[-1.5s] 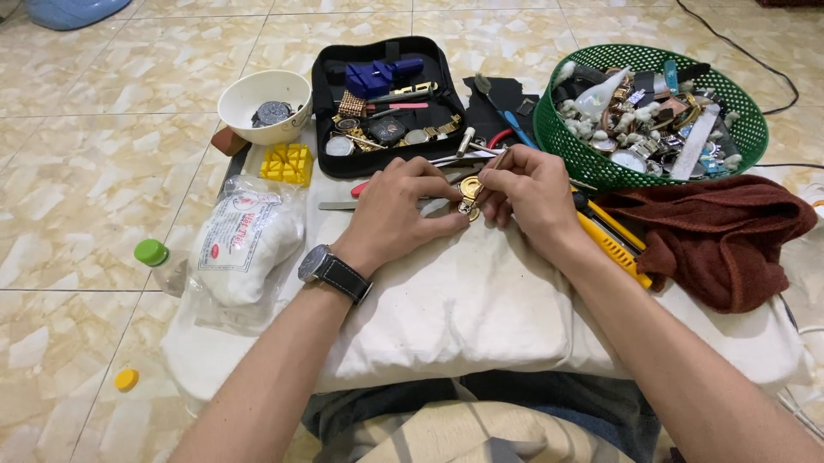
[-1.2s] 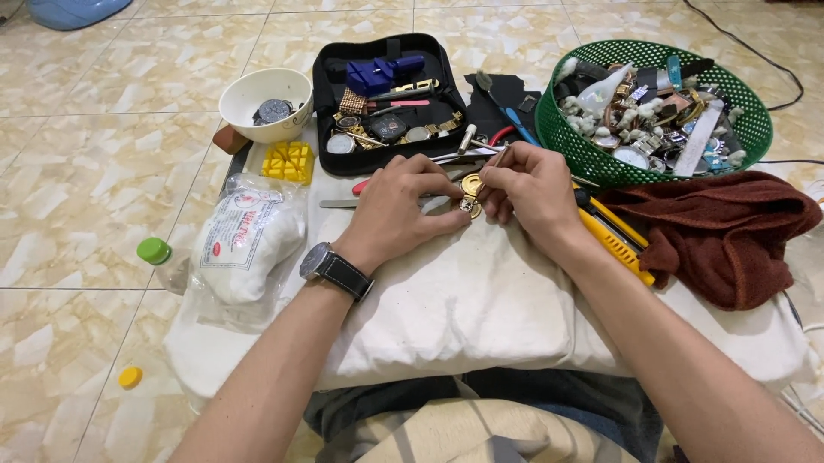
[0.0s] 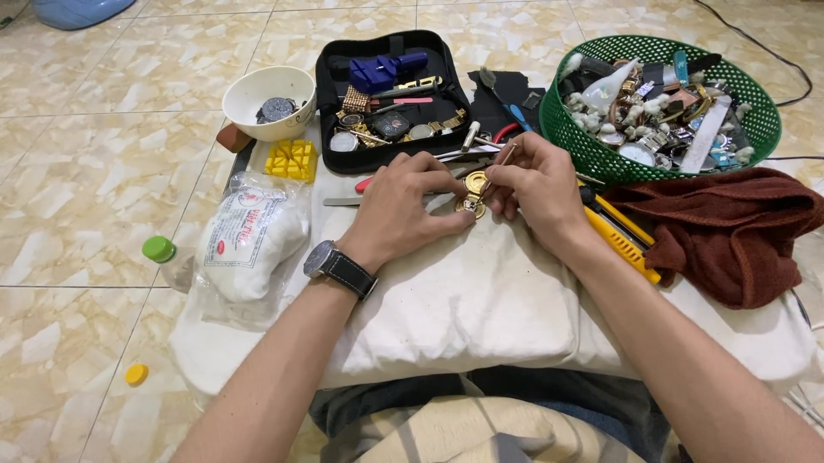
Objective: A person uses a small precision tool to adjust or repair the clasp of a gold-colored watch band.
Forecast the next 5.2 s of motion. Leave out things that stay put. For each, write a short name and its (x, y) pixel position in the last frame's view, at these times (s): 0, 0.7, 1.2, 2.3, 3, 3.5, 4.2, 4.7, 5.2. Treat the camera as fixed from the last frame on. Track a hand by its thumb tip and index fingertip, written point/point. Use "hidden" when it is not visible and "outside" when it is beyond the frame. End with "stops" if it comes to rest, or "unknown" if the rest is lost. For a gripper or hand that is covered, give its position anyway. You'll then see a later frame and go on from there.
small precision screwdriver: (500, 167) (498, 167) (494, 166) (488, 164) (491, 170) (490, 168) (496, 167) (492, 172) (483, 179)
gold watch: (472, 206) (473, 206) (469, 206) (468, 199) (465, 209) (466, 208) (464, 205) (464, 203) (454, 205)
left hand: (468, 220)/(461, 198) (469, 221)/(460, 203) (471, 220)/(459, 199) (466, 212)/(460, 196) (452, 213)/(456, 199) (455, 213)/(457, 198) (457, 208)/(454, 199) (456, 206)/(455, 197) (459, 219)/(454, 196)
right hand: (491, 169)/(497, 167) (489, 169)/(497, 169) (487, 170)/(496, 173) (479, 171)/(490, 174) (479, 179)/(493, 179) (479, 176)/(490, 177) (488, 173)/(496, 173) (484, 190)/(484, 182) (476, 206)/(479, 192)

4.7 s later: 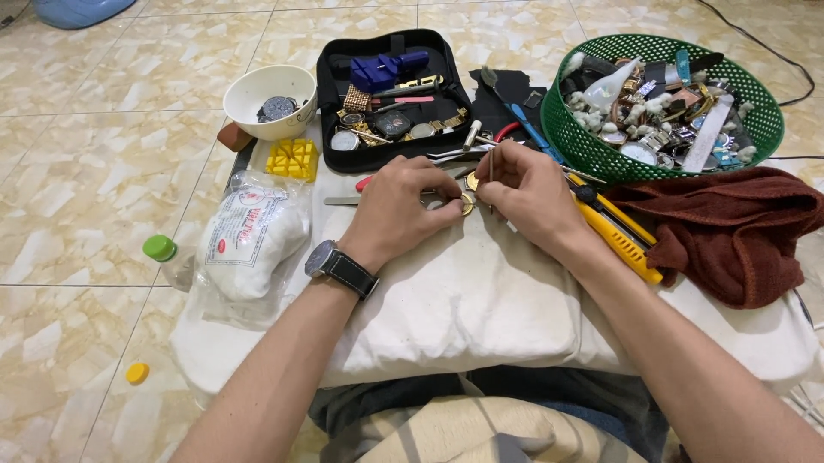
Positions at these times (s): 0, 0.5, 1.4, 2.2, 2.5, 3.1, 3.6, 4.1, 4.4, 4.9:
right hand: (484, 191)/(484, 183) (475, 207)/(479, 192) (477, 201)/(484, 196) (474, 197)/(488, 196) (473, 199)/(490, 196) (477, 202)/(491, 196) (475, 200)/(494, 191) stops

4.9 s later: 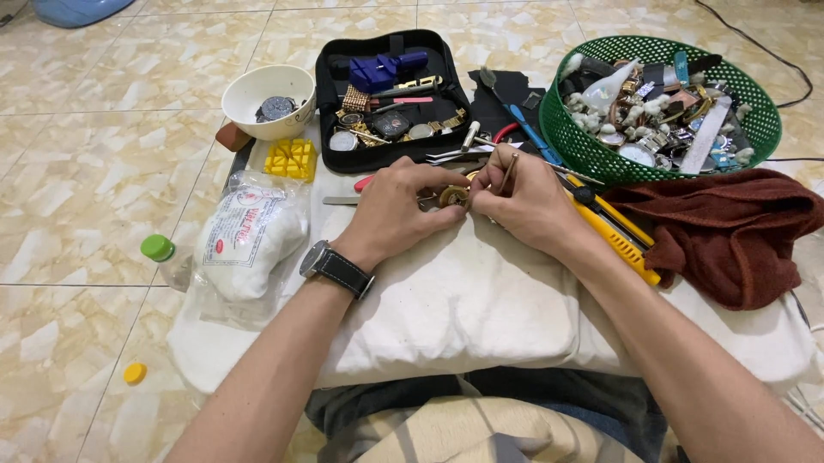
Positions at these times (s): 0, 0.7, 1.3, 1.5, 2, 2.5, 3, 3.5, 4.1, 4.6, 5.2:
small precision screwdriver: (507, 175) (509, 176) (508, 180) (499, 169) (490, 174) (484, 171) stops
left hand: (460, 211)/(464, 185) (459, 202)/(462, 178) (452, 192)/(461, 175) (456, 194)/(461, 182) (446, 216)/(456, 184) (450, 220)/(439, 200) (456, 222)/(443, 200) (455, 225)/(449, 201) stops
right hand: (476, 198)/(500, 190) (476, 201)/(501, 190) (472, 187)/(504, 194) (478, 185)/(482, 188) (494, 159)/(487, 159) (491, 164)/(490, 164) (479, 172)/(474, 171) stops

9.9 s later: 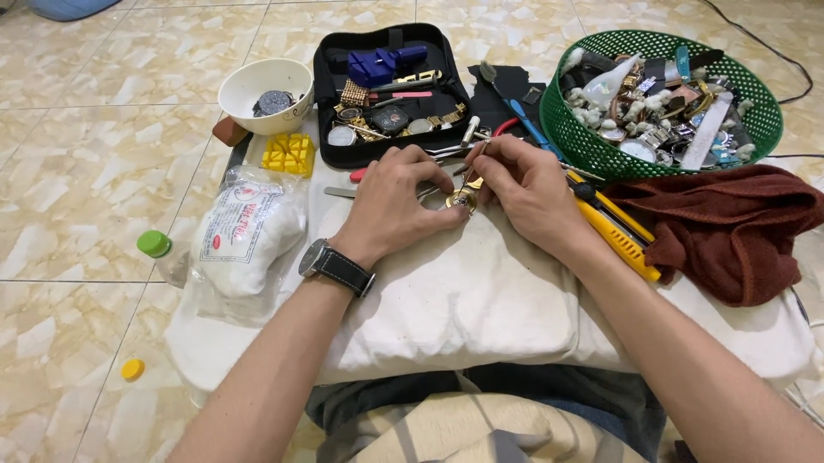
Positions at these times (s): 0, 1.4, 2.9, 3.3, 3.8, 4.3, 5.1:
left hand: (460, 215)/(445, 196) (461, 216)/(446, 196) (460, 217)/(446, 198) (455, 197)/(452, 189) (454, 201)/(451, 189) (461, 218)/(449, 196) (464, 216)/(445, 199)
right hand: (479, 161)/(469, 166) (476, 161)/(470, 166) (468, 168)/(464, 166) (470, 169)/(467, 166) (458, 178)/(467, 139) (467, 171)/(482, 129) (465, 171)/(489, 133)

